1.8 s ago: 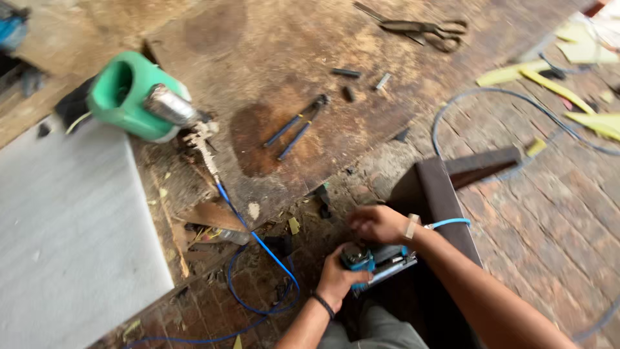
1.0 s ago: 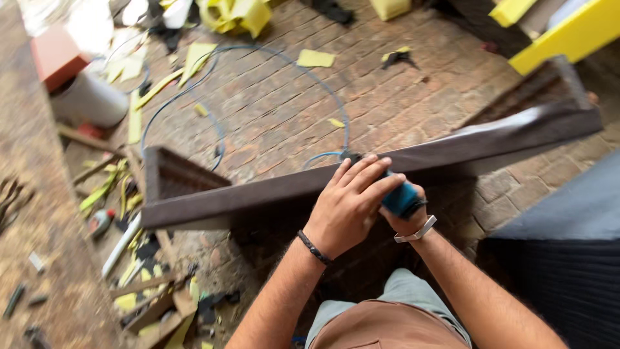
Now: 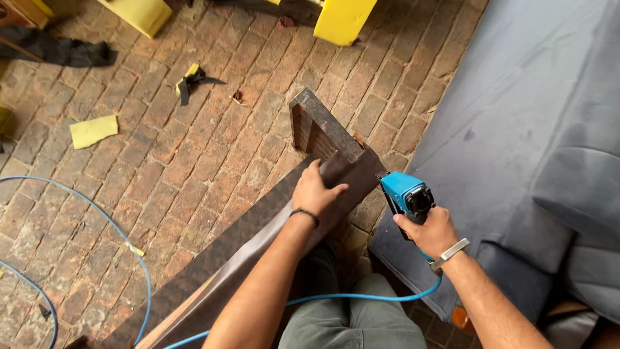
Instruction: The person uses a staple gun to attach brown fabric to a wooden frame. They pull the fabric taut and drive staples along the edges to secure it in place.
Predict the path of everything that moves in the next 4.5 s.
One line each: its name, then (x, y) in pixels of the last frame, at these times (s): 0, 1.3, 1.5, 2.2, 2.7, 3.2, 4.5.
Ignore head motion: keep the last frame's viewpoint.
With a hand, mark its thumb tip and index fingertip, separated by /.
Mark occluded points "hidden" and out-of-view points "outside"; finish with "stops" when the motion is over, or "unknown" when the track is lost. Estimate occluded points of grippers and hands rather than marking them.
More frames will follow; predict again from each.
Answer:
blue pneumatic staple gun: (407, 199) (398, 178) (399, 179) (401, 182) (416, 101) (385, 22) (235, 152)
brown leather-like fabric: (257, 257) (262, 246) (261, 237) (255, 202) (137, 224) stops
left hand: (345, 183)/(316, 157) (348, 170)/(338, 171) (348, 168)/(338, 170) (349, 169)/(339, 169) (292, 194)/(288, 182) (252, 204)/(239, 204) (342, 216)/(344, 225)
right hand: (397, 215)/(407, 217) (396, 193)/(405, 197) (395, 197)/(404, 201) (391, 195)/(396, 196) (407, 104)/(393, 100) (381, 8)/(372, 15) (258, 146)/(256, 142)

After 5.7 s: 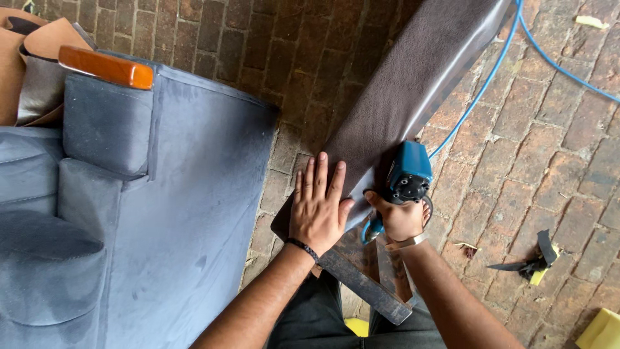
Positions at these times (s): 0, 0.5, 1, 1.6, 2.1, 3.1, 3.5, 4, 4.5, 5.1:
blue pneumatic staple gun: (405, 179) (389, 228) (382, 230) (360, 244) (384, 234) (468, 95) (490, 106) (454, 103) (446, 143) (419, 155)
brown leather-like fabric: (412, 87) (473, 119) (450, 219) (424, 220) (435, 180) (453, 21) (458, 41) (455, 21) (469, 13) (424, 51)
left hand: (352, 197)/(340, 160) (341, 199)/(338, 158) (329, 217)/(331, 178) (323, 218)/(313, 175) (320, 221)/(310, 180) (361, 81)/(376, 67) (379, 88)/(383, 55) (404, 110)/(407, 65) (402, 117)/(413, 70) (389, 139)/(404, 84)
right hand: (369, 194)/(382, 186) (387, 243)/(395, 209) (380, 241)/(380, 211) (363, 260)/(359, 224) (383, 245)/(389, 216) (425, 106)/(441, 87) (440, 114)/(455, 101) (415, 112)/(429, 109) (424, 152)/(429, 147) (406, 175)/(401, 161)

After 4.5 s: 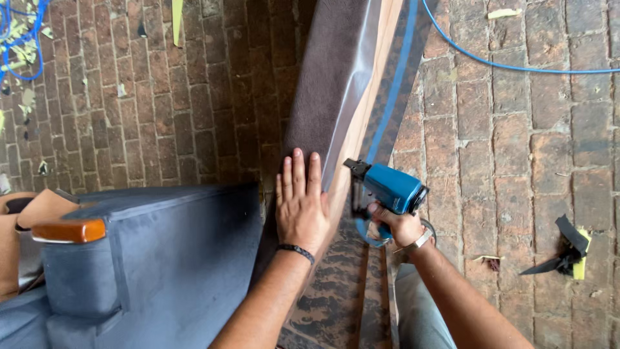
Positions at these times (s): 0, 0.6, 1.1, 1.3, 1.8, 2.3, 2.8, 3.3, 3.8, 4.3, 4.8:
blue pneumatic staple gun: (389, 190) (368, 210) (354, 245) (355, 257) (355, 266) (407, 146) (411, 26) (437, 26) (440, 21) (416, 90) (395, 115)
brown leather-like fabric: (329, 102) (315, 129) (313, 153) (311, 155) (310, 157) (336, 65) (350, 25) (358, 24) (362, 10) outside (345, 6)
left hand: (325, 190)/(313, 152) (324, 211)/(311, 166) (295, 259)/(286, 218) (290, 260)/(287, 221) (287, 257)/(283, 221) (285, 222)/(272, 205) (295, 120)/(312, 121) (344, 10)/outside (344, 67)/(332, 27) (351, 78)/(347, 28) (355, 97)/(345, 38)
right hand: (371, 205)/(376, 197) (361, 233)/(354, 220) (353, 265)/(353, 249) (350, 278)/(347, 258) (351, 284)/(351, 261) (374, 163)/(377, 159) (372, 54)/(380, 44) (393, 48)/(402, 40) (396, 49)/(405, 34) (399, 104)/(404, 94) (382, 135)/(378, 125)

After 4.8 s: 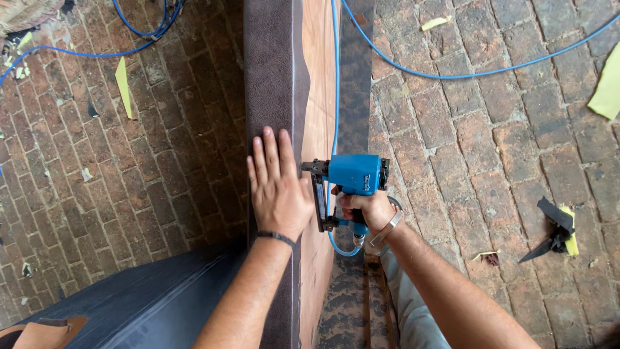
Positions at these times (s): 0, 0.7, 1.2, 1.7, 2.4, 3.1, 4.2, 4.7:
blue pneumatic staple gun: (351, 179) (344, 221) (342, 247) (349, 258) (356, 239) (351, 235) (371, 186) (342, 41)
brown leather-like fabric: (271, 107) (271, 141) (270, 153) (273, 157) (274, 156) (272, 158) (279, 89) (284, 67)
left hand: (305, 181)/(279, 135) (311, 264)/(272, 222) (286, 283)/(271, 239) (286, 281)/(273, 237) (287, 282)/(274, 239) (289, 279)/(274, 237) (292, 257)/(252, 233) (252, 120)/(258, 98)
right hand: (343, 204)/(337, 192) (345, 245)/(340, 237) (347, 275)/(343, 265) (350, 282)/(346, 268) (351, 264)/(346, 251) (348, 262)/(339, 251) (358, 196)/(359, 203) (310, 66)/(314, 51)

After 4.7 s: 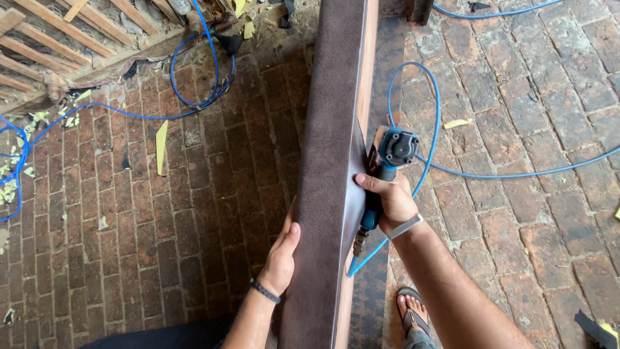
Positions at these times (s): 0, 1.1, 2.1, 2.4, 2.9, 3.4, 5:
blue pneumatic staple gun: (389, 160) (388, 151) (384, 197) (381, 215) (379, 248) (380, 271) (427, 249)
brown leather-like fabric: (327, 170) (312, 120) (301, 128) (298, 146) (295, 161) (293, 170) (339, 65)
left hand: (295, 222)/(300, 197) (341, 178)/(327, 132) (341, 204)/(329, 148) (337, 238)/(322, 187) (341, 281)/(321, 224) (330, 283)/(321, 234) (329, 281)/(318, 236)
right hand: (357, 179)/(360, 163) (376, 156)/(370, 159) (372, 205)/(367, 208) (371, 227)/(365, 228) (368, 261)/(363, 260) (369, 287)/(365, 284) (416, 257)/(422, 264)

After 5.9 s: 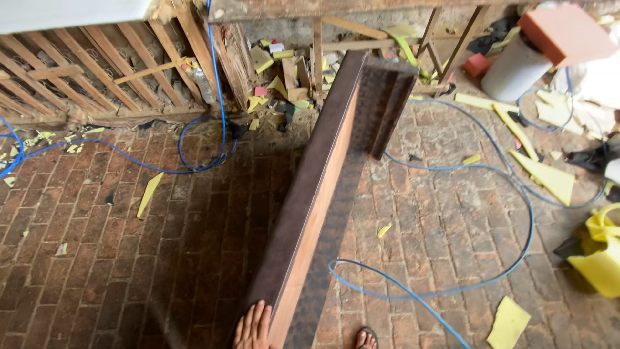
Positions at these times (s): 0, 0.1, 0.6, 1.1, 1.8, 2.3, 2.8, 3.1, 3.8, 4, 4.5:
blue pneumatic staple gun: (434, 340) (447, 341) (433, 223) (382, 169) outside outside outside outside outside outside outside
brown leather-like fabric: (305, 184) (305, 184) (305, 184) (305, 184) (305, 184) (305, 184) (305, 184) outside outside outside outside
left hand: (269, 331)/(266, 303) (268, 321)/(267, 301) (273, 273)/(257, 268) (294, 298)/(289, 299) outside outside outside outside outside outside outside
right hand: (428, 348)/(437, 344) (440, 344)/(450, 339) (427, 237)/(439, 231) (389, 185)/(388, 183) outside outside outside outside outside outside outside

